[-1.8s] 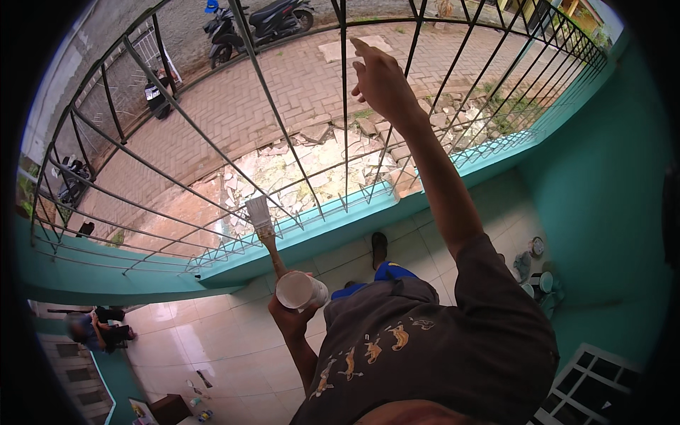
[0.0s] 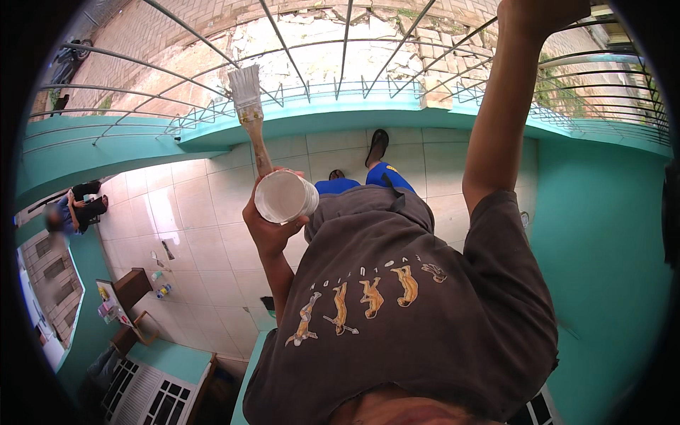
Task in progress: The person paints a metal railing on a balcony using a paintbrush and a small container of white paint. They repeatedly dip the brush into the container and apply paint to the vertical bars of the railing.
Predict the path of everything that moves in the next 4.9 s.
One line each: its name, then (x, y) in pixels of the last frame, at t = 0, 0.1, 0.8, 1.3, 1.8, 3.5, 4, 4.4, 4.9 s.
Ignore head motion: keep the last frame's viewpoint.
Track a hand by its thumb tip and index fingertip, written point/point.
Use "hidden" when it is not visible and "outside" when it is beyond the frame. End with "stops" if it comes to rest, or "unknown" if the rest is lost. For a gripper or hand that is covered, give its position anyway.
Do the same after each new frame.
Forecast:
wooden paintbrush with red tip: (253, 122) (250, 125) (259, 113) (259, 111) (313, 104) hidden hidden hidden hidden
small white paint cup: (286, 197) (283, 199) (287, 181) (286, 184) (319, 187) (405, 188) (357, 173) (359, 164) (354, 162)
left hand: (311, 217)/(282, 171) (309, 218)/(278, 171) (309, 200)/(283, 158) (306, 202)/(282, 161) (338, 216)/(322, 159) (420, 212)/(405, 165) (375, 194)/(356, 151) (373, 188)/(357, 147) (369, 187)/(352, 144)

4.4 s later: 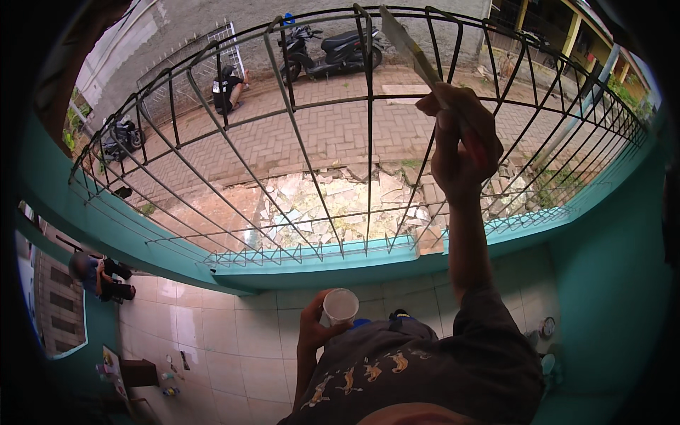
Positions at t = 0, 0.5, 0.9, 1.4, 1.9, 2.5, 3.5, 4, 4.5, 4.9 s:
wooden paintbrush with red tip: (430, 76) (374, 102) (420, 88) (379, 148) (380, 155) (372, 146) (379, 155) (405, 122) (378, 177) (369, 173)
right hand: (424, 108)/(442, 81) (369, 151)/(363, 130) (441, 114)/(437, 97) (368, 195)/(374, 172) (371, 199)/(380, 175) (362, 188)/(363, 167) (368, 195)/(381, 173) (411, 149)/(420, 128) (366, 219)/(371, 200) (364, 214)/(360, 195)

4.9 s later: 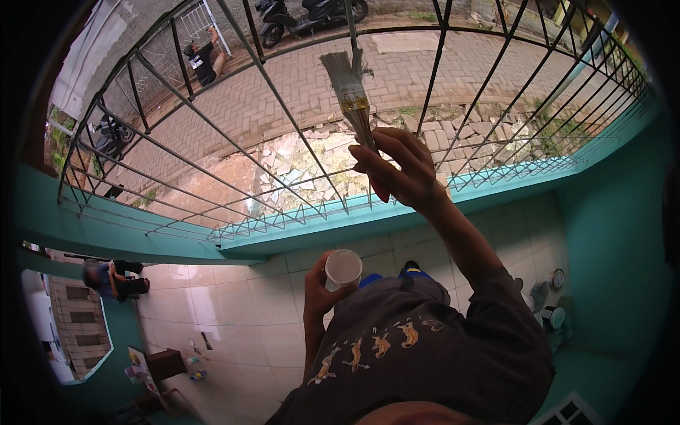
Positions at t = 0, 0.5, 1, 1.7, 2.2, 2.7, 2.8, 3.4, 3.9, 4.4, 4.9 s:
wooden paintbrush with red tip: (361, 122) (375, 125) (386, 117) (404, 103) (366, 142) (362, 155) (377, 137) (371, 150) (420, 133) (378, 170) (388, 164)
right hand: (361, 169)/(353, 148) (372, 177)/(363, 157) (382, 154)/(390, 129) (420, 125)/(422, 103) (360, 183)/(361, 163) (362, 195)/(361, 175) (372, 171)/(378, 149) (368, 188)/(367, 167) (430, 159)/(426, 139) (374, 199)/(378, 184) (380, 195)/(381, 182)

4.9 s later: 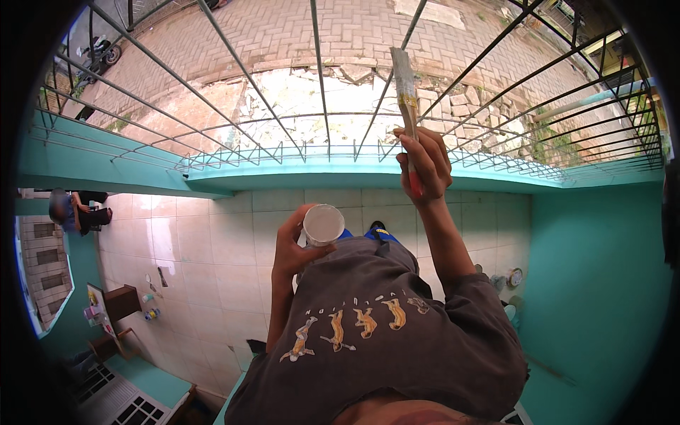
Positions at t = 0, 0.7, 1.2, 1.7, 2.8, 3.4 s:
wooden paintbrush with red tip: (409, 118) (469, 79) (453, 76) (489, 63) (409, 110) (400, 121)
right hand: (388, 149)/(400, 135) (496, 109)/(488, 85) (472, 96)/(465, 74) (515, 90)/(504, 68) (402, 136)/(414, 118) (386, 153)/(401, 135)

